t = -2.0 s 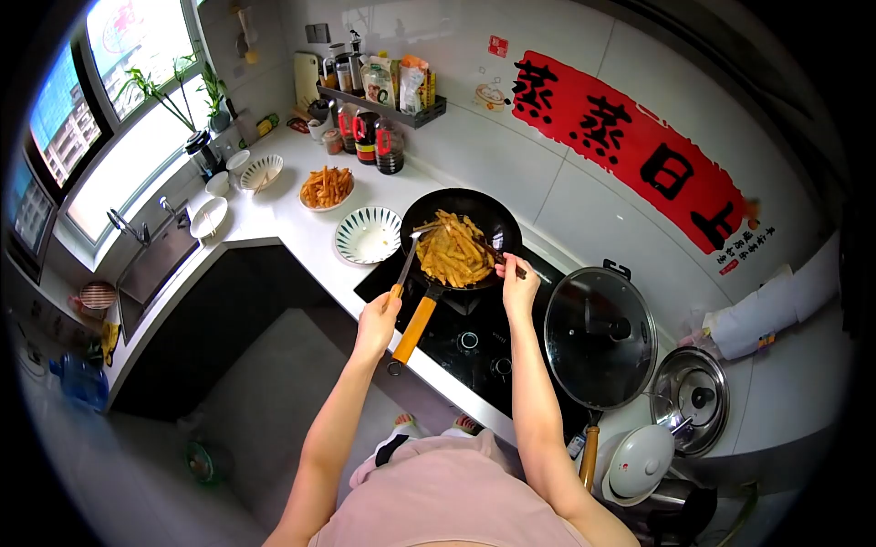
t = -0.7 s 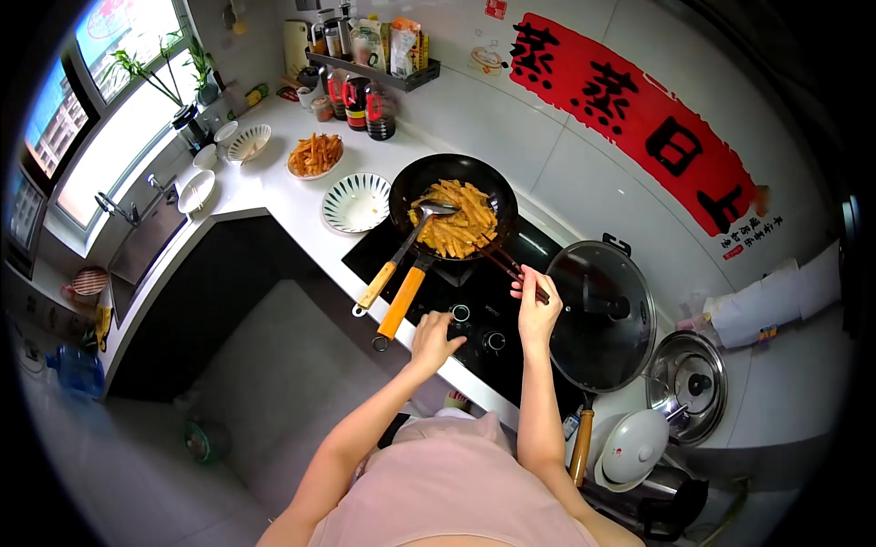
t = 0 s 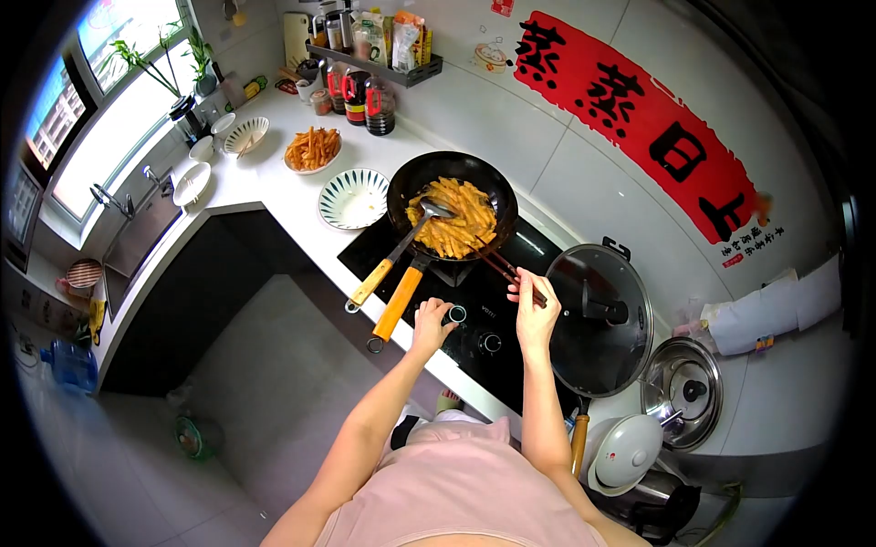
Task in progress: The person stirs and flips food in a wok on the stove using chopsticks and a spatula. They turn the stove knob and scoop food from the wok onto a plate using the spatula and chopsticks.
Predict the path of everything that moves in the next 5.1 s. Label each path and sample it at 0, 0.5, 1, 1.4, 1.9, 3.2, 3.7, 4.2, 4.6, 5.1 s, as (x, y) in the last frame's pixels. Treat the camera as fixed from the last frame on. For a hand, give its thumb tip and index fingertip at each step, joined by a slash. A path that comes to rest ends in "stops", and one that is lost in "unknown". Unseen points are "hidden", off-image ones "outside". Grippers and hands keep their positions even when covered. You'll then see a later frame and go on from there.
metal spatula with wooden handle: (397, 252) (397, 252) (397, 252) (409, 234) (392, 228) (395, 206) (394, 229) (401, 241) (385, 223) (404, 238)
pair of dark chopsticks: (512, 275) (509, 276) (476, 269) (483, 236) (482, 222) (468, 189) (530, 243) (499, 204) (469, 244) (509, 228)
batch of golden fried food strips: (454, 219) (454, 219) (454, 219) (454, 203) (444, 215) (441, 214) (455, 219) (438, 209) (444, 213) (460, 208)
left hand: (455, 325)/(452, 306) (453, 325)/(452, 304) (351, 296)/(355, 299) (403, 268)/(394, 248) (380, 268)/(375, 258) (390, 238)/(381, 234) (382, 264)/(384, 260) (385, 275)/(387, 269) (378, 256)/(381, 253) (392, 273)/(395, 266)
right hand: (524, 275)/(518, 270) (520, 275)/(515, 270) (489, 270)/(487, 267) (485, 243)/(487, 238) (491, 213)/(485, 216) (474, 181)/(468, 181) (545, 228)/(538, 231) (517, 194)/(510, 195) (485, 240)/(480, 239) (527, 222)/(521, 222)

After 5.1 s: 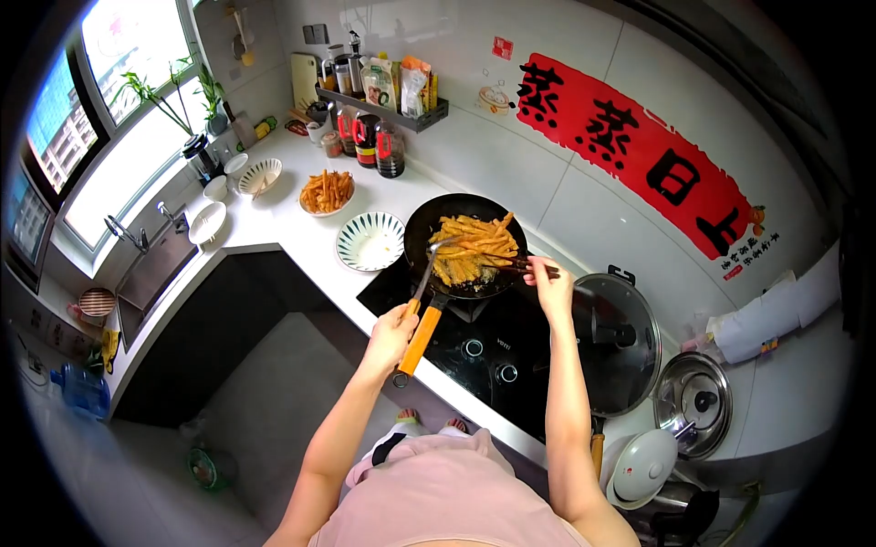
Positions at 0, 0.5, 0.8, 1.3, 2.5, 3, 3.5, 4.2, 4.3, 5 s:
metal spatula with wooden handle: (424, 280) (416, 266) (409, 273) (430, 286) (410, 285) (403, 272) (422, 286) (409, 273) (416, 274) (437, 289)
pair of dark chopsticks: (520, 265) (512, 254) (513, 251) (496, 277) (519, 267) (494, 258) (533, 274) (505, 248) (509, 255) (530, 285)
batch of golden fried food strips: (474, 249) (457, 257) (458, 257) (473, 251) (456, 250) (455, 255) (472, 257) (451, 253) (454, 253) (466, 258)
left hand: (415, 313)/(416, 306) (412, 294)/(415, 291) (404, 302)/(407, 298) (421, 318)/(424, 309) (407, 319)/(408, 311) (399, 302)/(399, 293) (419, 316)/(423, 311) (404, 303)/(408, 298) (411, 303)/(415, 298) (429, 320)/(435, 315)
right hand: (537, 259)/(531, 259) (526, 245)/(518, 247) (527, 246)/(520, 245) (507, 280)/(505, 276) (535, 258)/(528, 259) (495, 256)/(491, 255) (550, 270)/(544, 269) (517, 241)/(511, 240) (519, 248)/(513, 248) (546, 276)/(540, 277)

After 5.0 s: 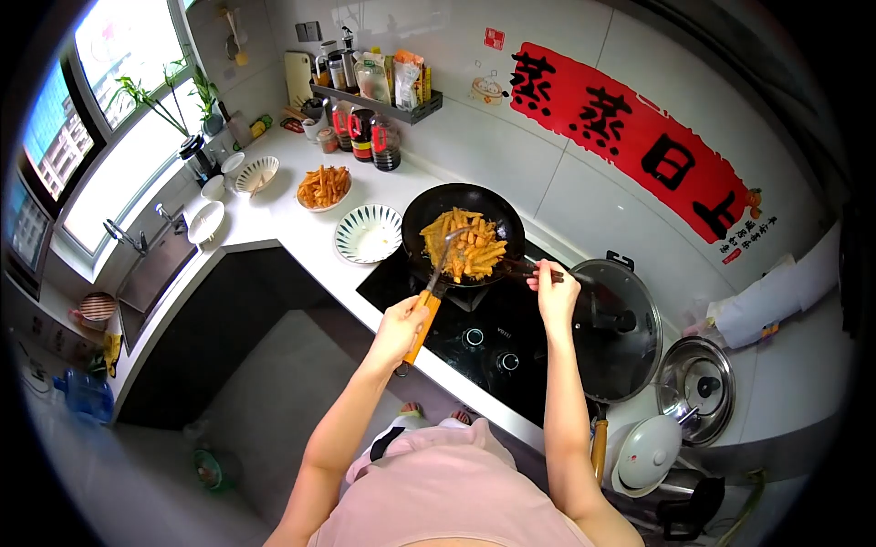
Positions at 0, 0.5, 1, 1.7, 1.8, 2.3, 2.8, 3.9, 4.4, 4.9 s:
metal spatula with wooden handle: (435, 276) (404, 271) (407, 266) (416, 269) (413, 269) (424, 271) (414, 265) (411, 278) stops
pair of dark chopsticks: (528, 271) (518, 239) (499, 239) (510, 262) (527, 272) (513, 237) (509, 250) (499, 253) (538, 268) (539, 269)
left hand: (427, 308)/(433, 302) (398, 308)/(401, 300) (401, 297)/(405, 291) (409, 300)/(412, 294) (406, 300)/(410, 295) (415, 300)/(419, 297) (408, 296)/(411, 291) (485, 374)/(481, 365) (477, 348)/(473, 329) (473, 350)/(464, 326)
right hand: (544, 261)/(538, 263) (528, 230)/(524, 230) (518, 232)/(514, 237) (538, 255)/(526, 262) (546, 261)/(534, 268) (527, 231)/(520, 232) (525, 243)/(519, 248) (518, 247)/(512, 250) (555, 262)/(547, 264) (556, 263)/(547, 264)

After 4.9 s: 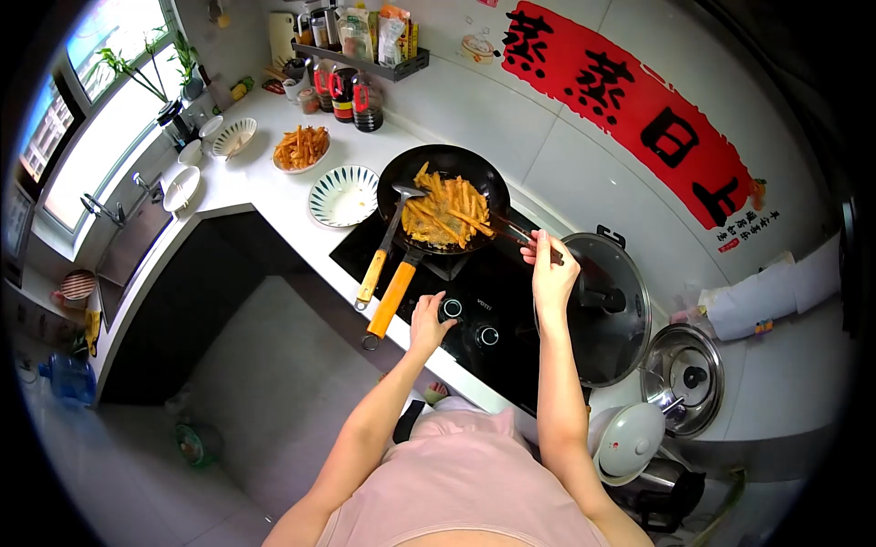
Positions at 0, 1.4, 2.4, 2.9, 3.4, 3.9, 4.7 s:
metal spatula with wooden handle: (386, 243) (387, 218) (412, 221) (387, 222) (384, 210) (401, 226) (392, 230)
pair of dark chopsticks: (524, 238) (517, 220) (519, 205) (508, 214) (490, 202) (477, 206) (492, 208)
batch of golden fried food strips: (446, 209) (442, 204) (446, 206) (440, 206) (428, 196) (435, 207) (441, 202)
left hand: (450, 322)/(442, 296) (386, 247)/(386, 246) (402, 244)/(402, 255) (384, 243)/(383, 253) (378, 231)/(380, 239) (394, 246)/(392, 256) (391, 249)/(389, 257)
right hand: (543, 233)/(534, 233) (541, 209)/(530, 216) (541, 195)/(532, 201) (528, 202)/(521, 211) (513, 191)/(499, 196) (492, 194)/(485, 200) (509, 195)/(502, 202)

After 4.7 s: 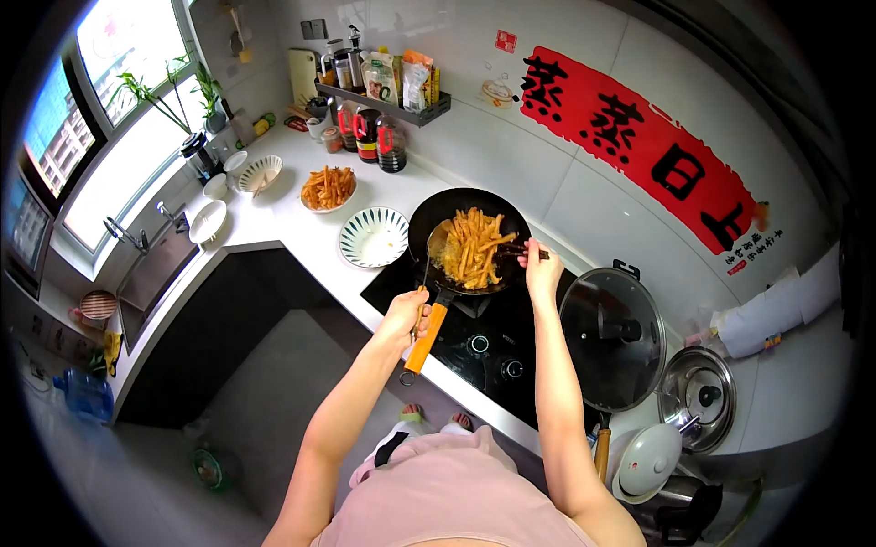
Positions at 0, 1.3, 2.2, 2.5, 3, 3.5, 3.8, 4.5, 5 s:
metal spatula with wooden handle: (426, 273) (433, 275) (416, 279) (419, 268) (420, 281) (450, 290) (511, 297) (534, 289) (541, 295)
pair of dark chopsticks: (517, 250) (549, 254) (502, 264) (505, 243) (527, 262) (533, 303) (525, 320) (524, 307) (532, 308)
left hand: (426, 292)/(425, 299) (433, 295)/(435, 302) (414, 302)/(415, 309) (419, 291)/(422, 298) (423, 303)/(424, 310) (450, 328)/(454, 323) (509, 350)/(500, 331) (493, 360)/(491, 345) (483, 355)/(475, 337)
right hand: (533, 239)/(526, 245) (568, 244)/(558, 250) (520, 258)/(514, 262) (524, 238)/(517, 242) (541, 260)/(536, 259) (539, 299)/(533, 293) (527, 317)/(522, 314) (534, 314)/(525, 315) (543, 314)/(535, 311)

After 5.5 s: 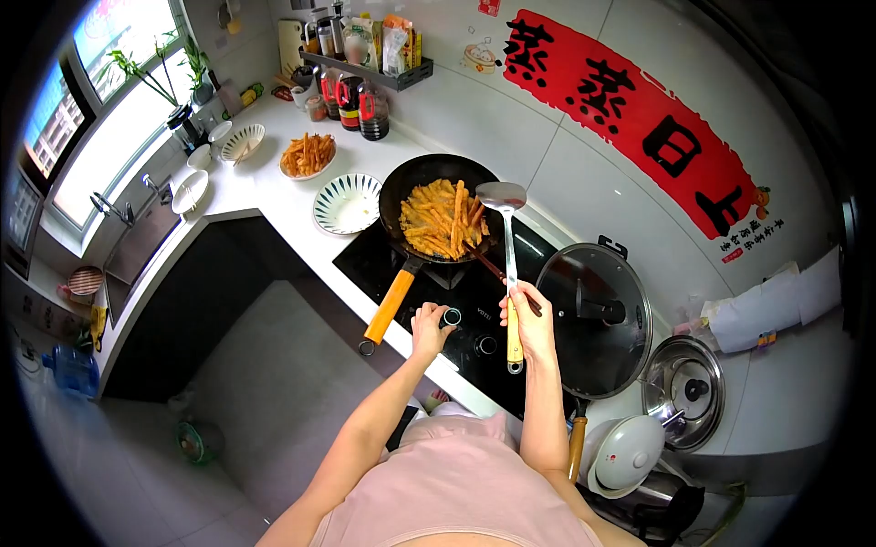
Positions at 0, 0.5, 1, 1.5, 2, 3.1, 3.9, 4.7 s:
metal spatula with wooden handle: (510, 264) (508, 264) (430, 261) (377, 216) (397, 234) (387, 221) (394, 228) (379, 228)
pair of dark chopsticks: (500, 277) (498, 276) (442, 273) (487, 213) (465, 212) (482, 203) (502, 196) (492, 205)
left hand: (453, 329)/(448, 309) (457, 325)/(450, 306) (438, 291)/(441, 296) (376, 249)/(374, 251) (392, 254)/(392, 256) (386, 250)/(390, 248) (394, 256)/(393, 259) (378, 259)/(378, 261)

